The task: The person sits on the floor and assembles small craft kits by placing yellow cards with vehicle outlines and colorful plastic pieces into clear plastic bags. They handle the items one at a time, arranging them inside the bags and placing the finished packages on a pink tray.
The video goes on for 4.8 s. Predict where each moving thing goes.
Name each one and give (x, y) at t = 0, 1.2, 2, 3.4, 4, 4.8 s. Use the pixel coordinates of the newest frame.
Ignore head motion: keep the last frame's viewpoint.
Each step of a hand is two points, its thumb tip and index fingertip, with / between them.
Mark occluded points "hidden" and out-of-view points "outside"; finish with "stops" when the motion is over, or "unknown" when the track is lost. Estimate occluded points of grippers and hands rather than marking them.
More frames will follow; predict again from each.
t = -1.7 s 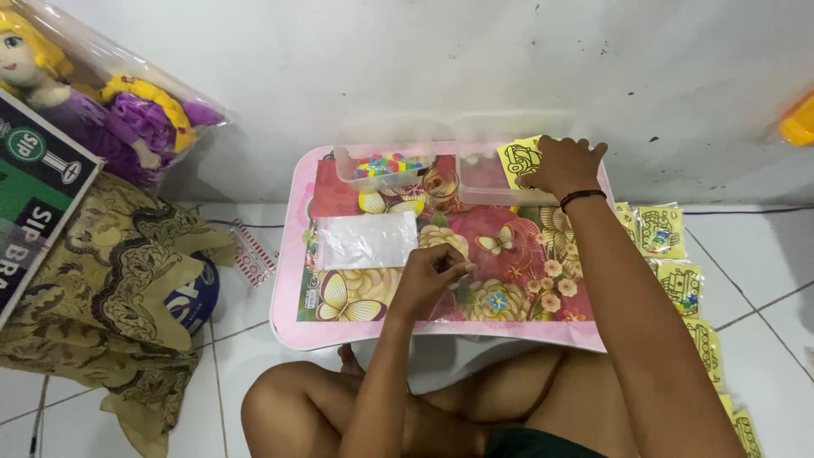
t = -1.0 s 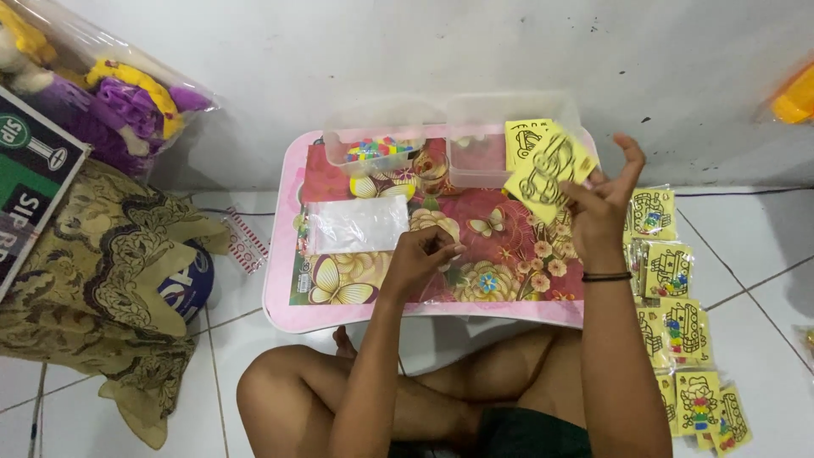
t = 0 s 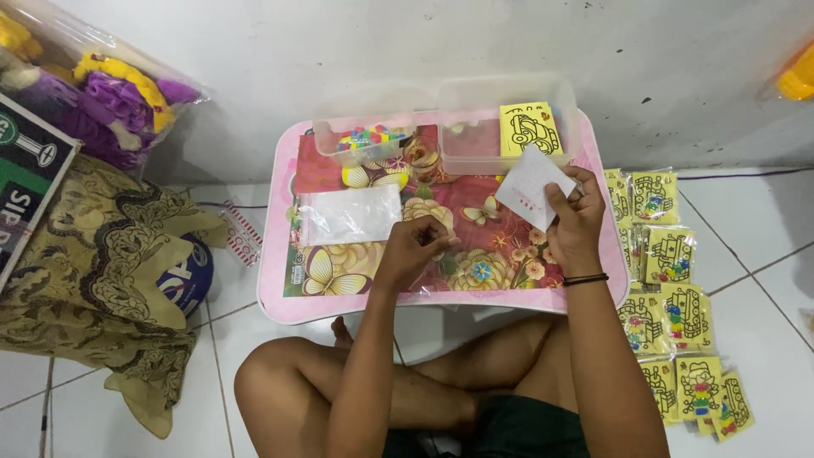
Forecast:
yellow card with vehicle outline: (534, 187) (500, 225) (480, 251) (475, 215) (463, 218) (461, 222)
clear plastic bag: (450, 254) (453, 260) (464, 256) (471, 225) stops
left hand: (458, 244)/(446, 243) (460, 250)/(454, 252) (454, 252)/(459, 253) (440, 228)/(441, 230) (439, 228)/(441, 220) (440, 226)/(442, 210)
right hand: (551, 184)/(565, 173) (510, 210)/(514, 192) (500, 241)/(489, 214) (503, 209)/(518, 187) (498, 215)/(501, 202) (495, 223)/(501, 215)

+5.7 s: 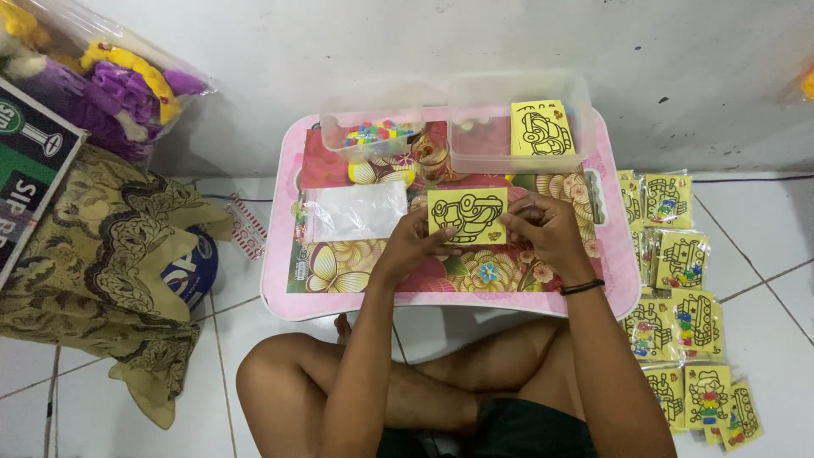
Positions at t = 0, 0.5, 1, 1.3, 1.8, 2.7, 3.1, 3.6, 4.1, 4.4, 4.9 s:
yellow card with vehicle outline: (467, 216) (461, 214) (453, 212) (455, 215) (452, 216) (457, 224) (459, 225) (460, 223) (453, 217) (414, 216) (378, 212)
clear plastic bag: (481, 220) (479, 216) (473, 213) (475, 215) (473, 215) (474, 225) (476, 226) (478, 220) (471, 213) (432, 209) (391, 200)
left hand: (452, 233)/(453, 214) (448, 228)/(441, 203) (445, 225)/(439, 206) (447, 226)/(440, 206) (442, 226)/(439, 208) (445, 231)/(442, 212) (445, 236)/(443, 216) (446, 230)/(449, 218) (437, 229)/(442, 215) (397, 233)/(398, 220) (364, 226)/(364, 215)
right hand: (503, 217)/(509, 212) (502, 220)/(505, 214) (497, 224)/(494, 214) (512, 206)/(504, 209) (542, 203)/(527, 203) (499, 228)/(499, 211) (497, 225)/(501, 214) (518, 203)/(514, 211) (556, 194)/(536, 205) (540, 200)/(531, 213) (511, 176)/(507, 178)

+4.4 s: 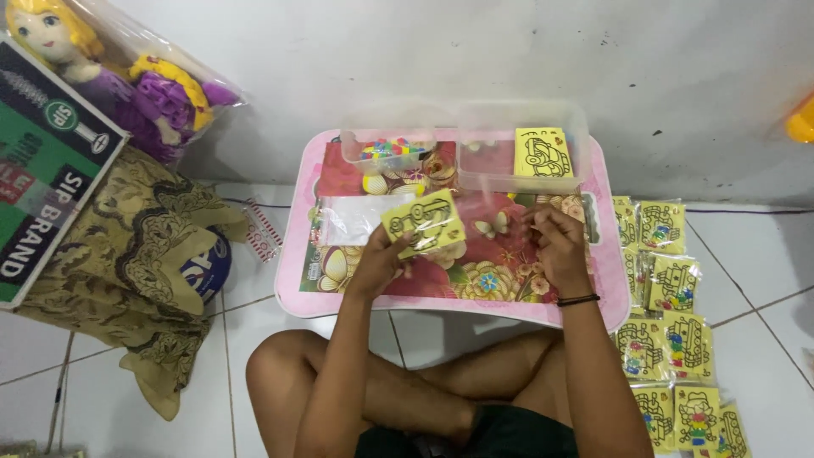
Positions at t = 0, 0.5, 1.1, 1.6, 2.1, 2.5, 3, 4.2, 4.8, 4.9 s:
yellow card with vehicle outline: (424, 224) (391, 218) (389, 215) (389, 214) (389, 218) (404, 229) (432, 231) (446, 233) (453, 234) (453, 233)
clear plastic bag: (440, 218) (403, 208) (400, 205) (403, 206) (403, 210) (421, 223) (451, 228) (465, 233) stops
strip of colorful plastic pieces: hidden hidden hidden (392, 139) (436, 127) (502, 207) (509, 219) (484, 222) (471, 229) (468, 226)
left hand: (407, 238)/(408, 226) (377, 229)/(377, 220) (374, 224)/(376, 215) (375, 223)/(378, 212) (375, 227)/(377, 222) (387, 237)/(387, 231) (419, 233)/(419, 227) (431, 236)/(435, 223) (439, 239)/(446, 225) (438, 238)/(446, 223)
right hand: (540, 214)/(532, 225) (514, 190)/(511, 192) (399, 146)/(390, 137) (392, 145)/(394, 139) (443, 141)/(440, 124) (507, 208)/(498, 211) (520, 222)/(510, 224) (492, 233)/(498, 216) (485, 226)/(499, 228) (482, 220)/(496, 223)

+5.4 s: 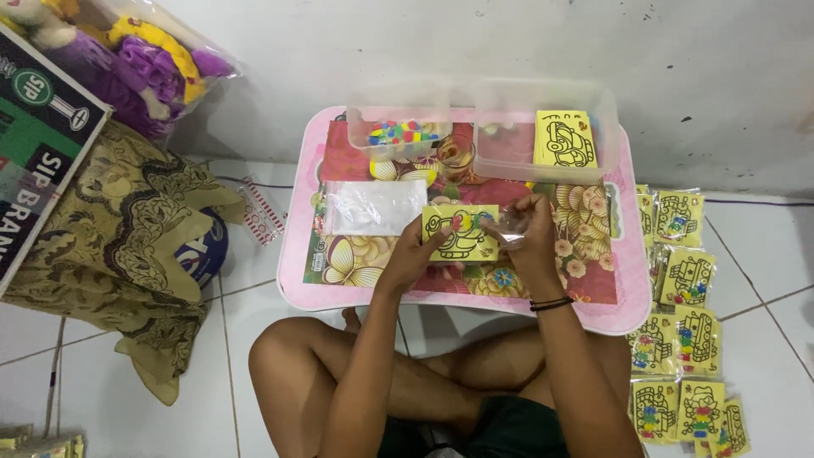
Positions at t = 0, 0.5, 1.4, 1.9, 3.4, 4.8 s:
yellow card with vehicle outline: (460, 233) (462, 243) (466, 245) (467, 246) (422, 208) (437, 220)
clear plastic bag: (476, 233) (475, 247) (480, 247) (481, 249) (433, 199) (453, 216)
strip of colorful plastic pieces: (468, 223) (472, 233) (464, 233) (461, 234) (411, 204) (422, 213)
left hand: (448, 229)/(450, 225) (454, 237)/(451, 231) (451, 235)/(455, 232) (453, 239)/(459, 235) (401, 209)/(407, 206) (419, 214)/(423, 213)
right hand: (482, 220)/(522, 206) (493, 239)/(492, 226) (477, 243)/(485, 232) (475, 237)/(489, 236) (485, 174)/(492, 167) (497, 206)/(500, 200)

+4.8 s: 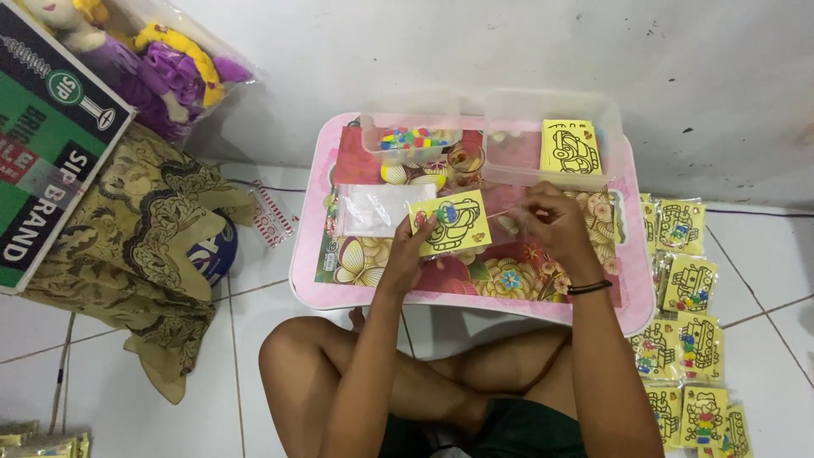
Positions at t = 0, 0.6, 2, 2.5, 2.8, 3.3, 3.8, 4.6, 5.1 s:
yellow card with vehicle outline: (450, 224) (453, 223) (455, 224) (455, 223) (479, 222) (486, 254) (471, 249) stops
clear plastic bag: (467, 220) (469, 220) (468, 223) (469, 222) (483, 217) (483, 243) (471, 236) (472, 240) (470, 247)
strip of colorful plastic pieces: (436, 216) (439, 218) (443, 218) (444, 220) (472, 230) (491, 266) (476, 259) (470, 271) (471, 268)
left hand: (433, 217)/(437, 217) (449, 227)/(443, 217) (449, 228)/(442, 217) (449, 227)/(444, 218) (449, 232)/(454, 223) (460, 240)/(449, 203) (446, 226)/(427, 190) (450, 230)/(434, 195) (450, 230)/(450, 208)
right hand: (510, 211)/(513, 205) (489, 222)/(494, 214) (511, 217)/(473, 214) (486, 232)/(481, 216) (515, 212)/(547, 186) (503, 213)/(519, 183) (494, 226)/(499, 191) (495, 232)/(489, 206) (488, 227)/(490, 206)

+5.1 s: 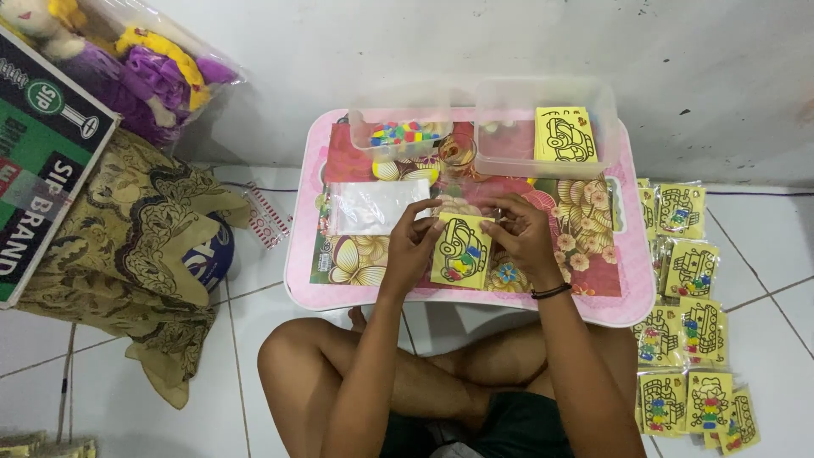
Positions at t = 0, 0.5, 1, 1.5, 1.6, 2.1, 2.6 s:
strip of colorful plastic pieces: (464, 263) (459, 259) (478, 259) (470, 248) stops
left hand: (441, 225)/(440, 203) (437, 221)/(440, 205) (442, 227)/(448, 207) (431, 221)/(441, 208) (433, 223)/(442, 210) (438, 220)/(425, 194) (439, 221)/(438, 204)
right hand: (480, 221)/(481, 198) (480, 221)/(483, 217) (494, 217)/(489, 217) (482, 219)/(488, 186) (479, 220)/(484, 183) (484, 218)/(484, 193) (482, 226)/(481, 201)

